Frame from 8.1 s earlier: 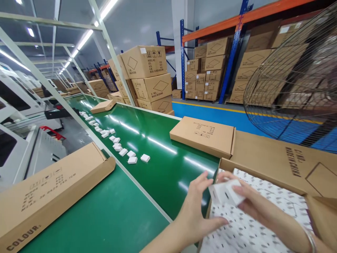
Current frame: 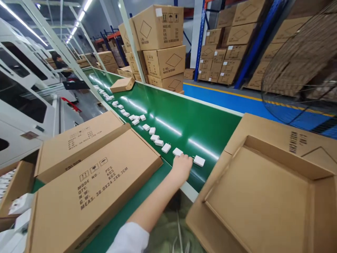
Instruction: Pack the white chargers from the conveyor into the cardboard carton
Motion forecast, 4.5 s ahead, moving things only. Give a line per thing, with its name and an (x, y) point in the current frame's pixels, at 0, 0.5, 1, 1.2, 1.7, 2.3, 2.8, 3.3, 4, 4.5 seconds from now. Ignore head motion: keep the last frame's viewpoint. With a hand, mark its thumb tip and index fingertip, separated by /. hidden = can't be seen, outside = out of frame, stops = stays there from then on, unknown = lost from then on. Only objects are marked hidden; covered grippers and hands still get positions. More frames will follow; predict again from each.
pair of white chargers: (181, 155) (183, 153) (187, 155) (188, 156) (192, 157) (206, 176) (231, 197) (226, 207) (217, 206) hidden
pair of white chargers: (199, 161) (199, 161) (186, 155) (184, 157) (213, 177) (229, 200) (247, 226) (235, 228) (231, 220) hidden
white chargers: hidden hidden hidden hidden (177, 145) (177, 145) (177, 145) (177, 145) (177, 145) (186, 165)
white chargers: hidden hidden hidden hidden (166, 134) (166, 134) (166, 134) (166, 134) (166, 134) (173, 144)
left hand: (187, 165)/(190, 164) (184, 156)/(183, 151) (172, 148)/(173, 147) (175, 150)/(176, 146) (196, 158)/(190, 153) (203, 165)/(210, 178) (235, 216)/(236, 202) (215, 218)/(228, 203) (215, 194)/(216, 186) (185, 175)/(184, 168)

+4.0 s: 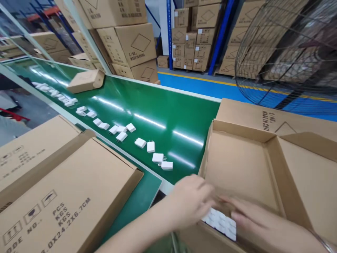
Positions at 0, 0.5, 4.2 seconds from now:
white chargers: (167, 165) (169, 178) (248, 240)
white chargers: (151, 147) (151, 150) (264, 250)
left hand: (207, 202)/(207, 190) (171, 182)/(169, 173) (258, 249)/(243, 230)
right hand: (234, 214)/(219, 196) (163, 149)/(155, 151) (271, 252)/(252, 229)

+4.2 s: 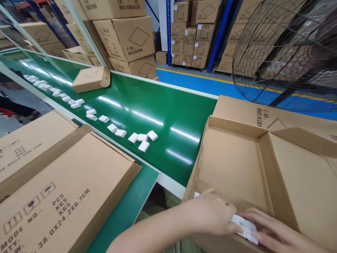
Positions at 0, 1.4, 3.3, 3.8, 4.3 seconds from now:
white chargers: (144, 146) (151, 152) hidden hidden hidden
white chargers: (152, 136) (145, 141) hidden hidden hidden
white chargers: (121, 133) (121, 133) (153, 150) (157, 150) (160, 151)
left hand: (244, 232)/(232, 216) (151, 156)/(152, 152) (165, 155)/(170, 150) unknown
right hand: (256, 235)/(240, 216) (148, 142)/(151, 140) (226, 172)/(223, 168) (134, 147)/(138, 143) (134, 142)/(134, 139)

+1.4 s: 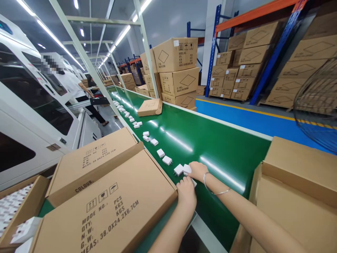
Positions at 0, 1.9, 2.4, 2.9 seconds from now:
white chargers: (167, 160) (195, 182) (198, 184) (200, 185)
white chargers: (154, 142) (154, 142) (154, 142) (175, 162)
left hand: (190, 187)/(190, 183) (209, 193)/(213, 188) unknown
right hand: (187, 170)/(190, 169) outside/(301, 251) (175, 171)/(178, 168) (175, 167)/(175, 163)

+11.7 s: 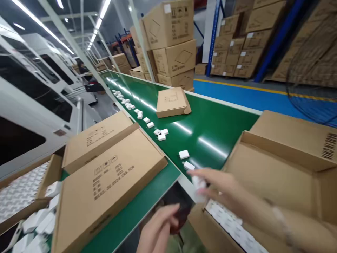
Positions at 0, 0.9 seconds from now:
pair of white chargers: (199, 188) (248, 219)
white charger: (189, 167) (216, 174)
left hand: (178, 206)/(185, 193) (204, 177)/(211, 169)
right hand: (199, 196)/(189, 184) (267, 230)/(254, 215)

